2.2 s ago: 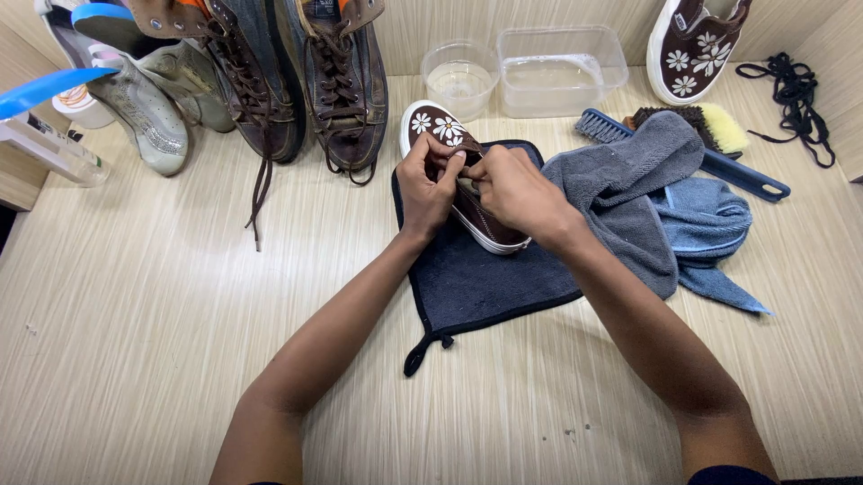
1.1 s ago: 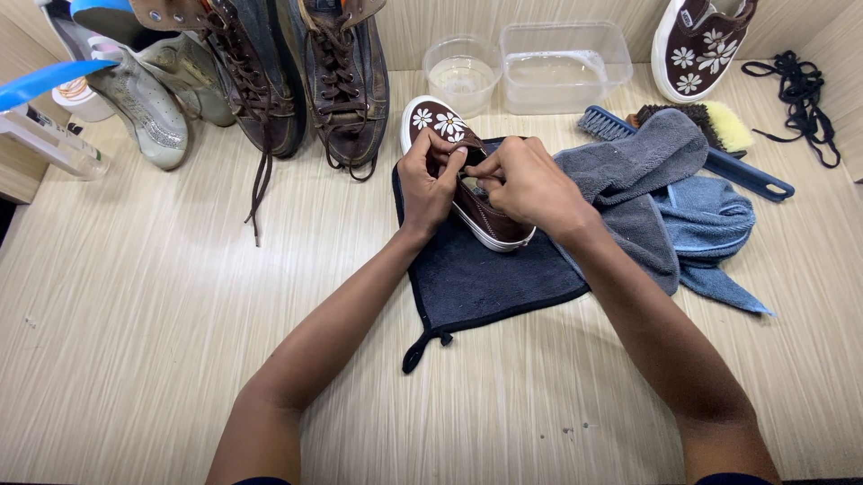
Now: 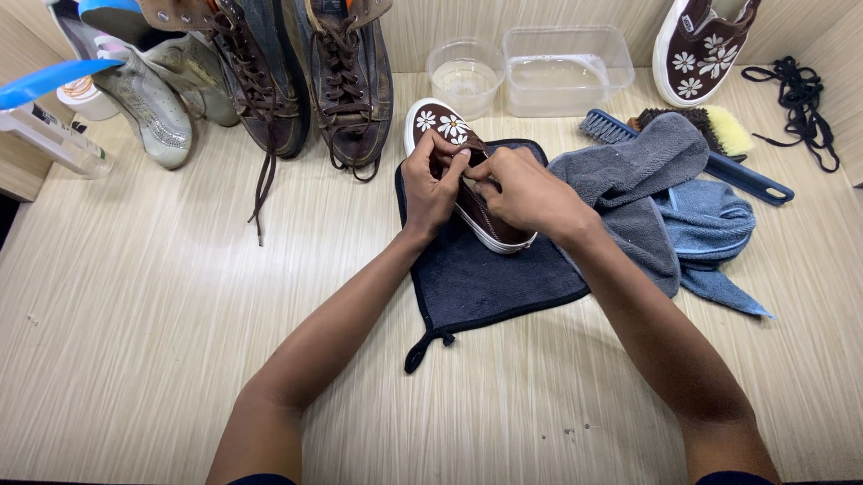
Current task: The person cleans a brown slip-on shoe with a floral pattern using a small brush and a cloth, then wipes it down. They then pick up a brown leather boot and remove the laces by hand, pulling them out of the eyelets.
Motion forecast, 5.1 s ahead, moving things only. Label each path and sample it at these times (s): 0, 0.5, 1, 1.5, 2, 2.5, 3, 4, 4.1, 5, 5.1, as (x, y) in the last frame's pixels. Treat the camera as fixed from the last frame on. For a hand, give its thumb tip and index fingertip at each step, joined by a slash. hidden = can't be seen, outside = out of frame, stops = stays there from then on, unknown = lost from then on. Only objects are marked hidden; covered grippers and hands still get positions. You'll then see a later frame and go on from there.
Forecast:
right hand: (481, 188)/(464, 188) (487, 178)/(477, 188) (487, 178)/(486, 200) (485, 169)/(488, 197) (482, 172)/(489, 198) (487, 173)/(487, 196) (482, 165)/(482, 194) (494, 176)/(495, 199) (499, 179)/(496, 200) (486, 173)/(488, 192) (480, 168)/(482, 186)

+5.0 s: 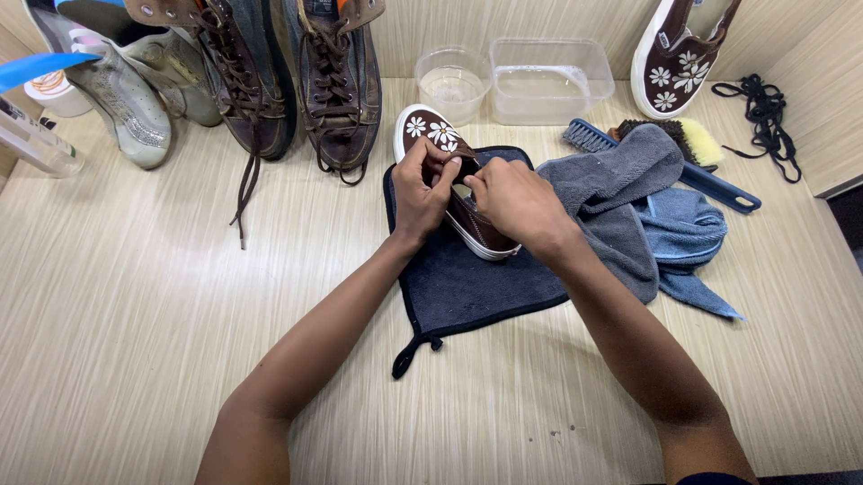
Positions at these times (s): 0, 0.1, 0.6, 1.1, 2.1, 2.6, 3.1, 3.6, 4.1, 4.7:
left hand: (457, 156)/(449, 163) (456, 156)/(448, 163) (455, 155)/(447, 162) (456, 156)/(449, 162) (457, 157)/(449, 162) (458, 157)/(451, 163) (459, 157)/(451, 164) (460, 159)/(470, 147) (471, 155)/(465, 156) (469, 151)/(457, 156)
right hand: (475, 178)/(476, 196) (469, 173)/(470, 190) (472, 176)/(474, 193) (479, 178)/(477, 197) (500, 178)/(500, 191) (496, 183)/(500, 182) (481, 170)/(487, 177) (480, 167)/(489, 172) (479, 167)/(491, 171) (483, 178)/(500, 186)

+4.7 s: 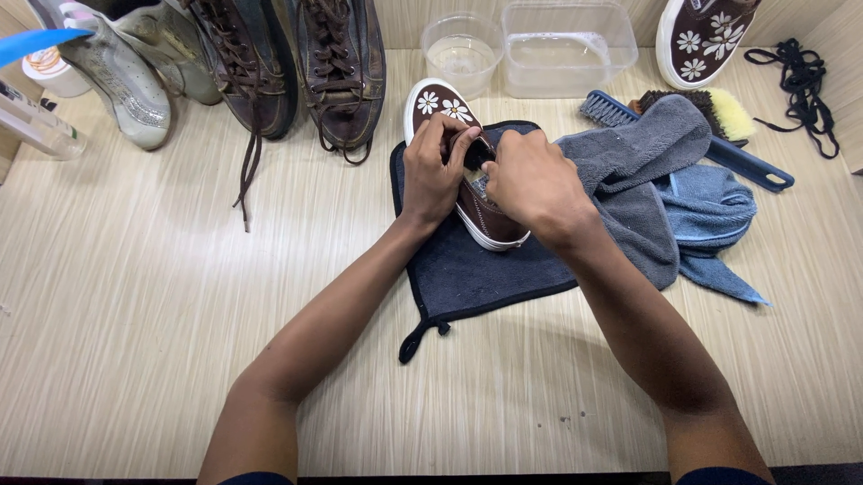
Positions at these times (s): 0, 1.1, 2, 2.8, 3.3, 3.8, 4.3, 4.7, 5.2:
gray microfiber cloth: (634, 176) (634, 176) (634, 176) (571, 139) (527, 165) (644, 118) (573, 170) (591, 166) (565, 183)
left hand: (476, 127)/(464, 132) (475, 126)/(464, 131) (477, 130)/(470, 136) (419, 130)/(428, 106) (426, 133)/(426, 105) (425, 131)/(426, 105) (427, 127)/(423, 103) (429, 121)/(409, 90) (415, 103)/(446, 94)
right hand: (491, 156)/(510, 164) (485, 161)/(492, 185) (574, 216)/(553, 187) (656, 20)/(651, 24) (468, 201)/(472, 165) (712, 27)/(748, 36) (501, 186)/(480, 182) (473, 193)/(451, 187) (461, 201)/(444, 180)

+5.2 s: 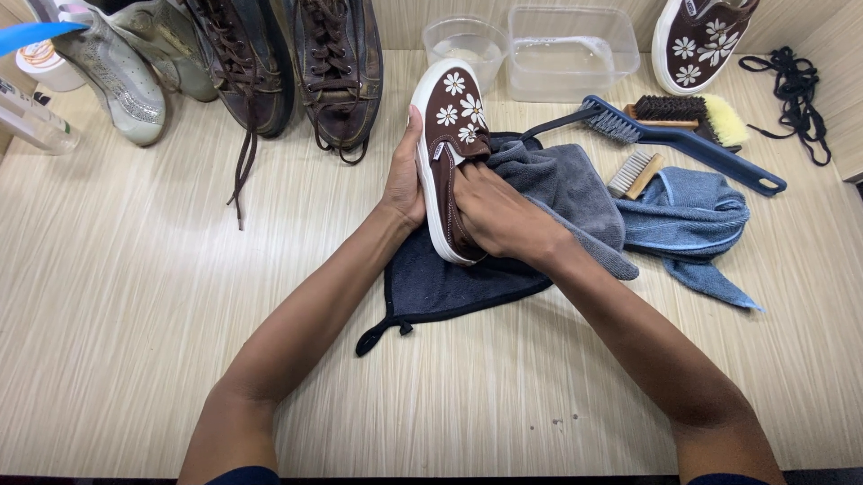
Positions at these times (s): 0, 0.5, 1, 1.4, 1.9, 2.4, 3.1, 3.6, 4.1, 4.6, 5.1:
gray microfiber cloth: (564, 191) (556, 190) (564, 186) (565, 187) (557, 189) (550, 194) (554, 181) (564, 214) (551, 189) (558, 200) (564, 190)
left hand: (415, 108)/(446, 99) (397, 107)/(426, 100) (386, 118)/(399, 105) (400, 106)/(437, 107) (389, 114)/(416, 117) (387, 116)/(416, 114) (384, 118)/(414, 106) (387, 122)/(431, 101) (380, 120)/(430, 103) (405, 118)/(439, 105) (419, 112)/(461, 115)
right hand: (459, 206)/(442, 185) (461, 207)/(442, 198) (464, 204)/(436, 191) (456, 198)/(435, 192) (464, 201)/(434, 193) (521, 227)/(461, 257) (501, 207)/(453, 191) (572, 185)/(518, 189) (504, 226)/(484, 223) (538, 243)/(506, 260) (492, 215)/(458, 206)

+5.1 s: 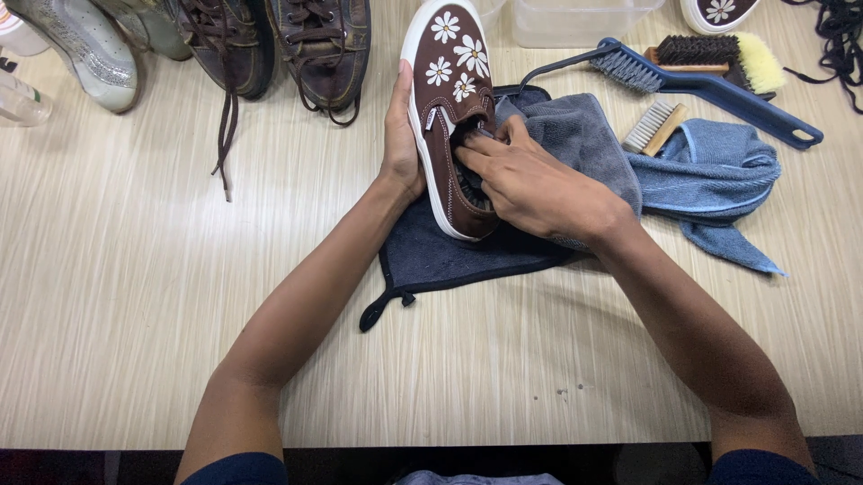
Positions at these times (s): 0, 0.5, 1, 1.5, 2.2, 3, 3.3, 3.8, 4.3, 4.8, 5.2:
brown floral slip-on shoe: (452, 116) (458, 125) (438, 119) (469, 116) (467, 136) (461, 148) (464, 148) (455, 174) (446, 195) (444, 198) (468, 188)
gray microfiber cloth: (569, 148) (610, 171) (693, 147) (693, 147) (693, 147) (566, 121) (557, 133) (542, 110) (645, 116) (654, 176) (654, 176)
left hand: (406, 62)/(455, 65) (398, 97)/(397, 69) (370, 106)/(356, 75) (382, 108)/(358, 61) (356, 86)/(383, 70) (493, 198)/(468, 106) (496, 205)/(461, 108) (501, 209)/(482, 110) (462, 129)/(479, 111) (457, 126)/(462, 139) (484, 96)/(475, 112)
right hand: (490, 178)/(452, 170) (631, 138)/(601, 169) (481, 181)/(507, 169) (550, 81)/(540, 89) (521, 117)/(536, 133) (589, 102)/(600, 107) (562, 128)/(584, 120) (517, 109)/(566, 107) (689, 88)/(723, 123) (501, 108)/(502, 117) (525, 77)/(512, 74)

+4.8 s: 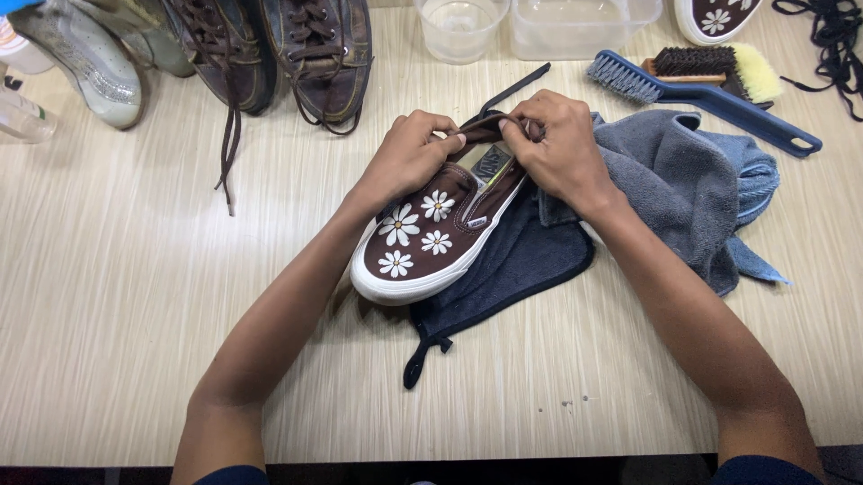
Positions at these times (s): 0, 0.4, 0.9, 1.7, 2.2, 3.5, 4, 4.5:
brown floral slip-on shoe: (448, 210) (472, 200) (480, 186) (485, 205) (485, 206) hidden hidden outside
gray microfiber cloth: (654, 189) (654, 189) (654, 189) (554, 157) (564, 210) (599, 337) stops
left hand: (459, 140)/(465, 152) (487, 111)/(478, 126) (482, 115)/(502, 102) (496, 134)/(478, 91) (492, 137)/(465, 86) (625, 205)/(664, 149) (617, 191)/(651, 155) (569, 116)/(577, 94)
right hand: (503, 121)/(505, 130) (527, 91)/(514, 88) (561, 206)/(576, 124) (571, 162)/(545, 137) (550, 219)/(552, 213) unknown

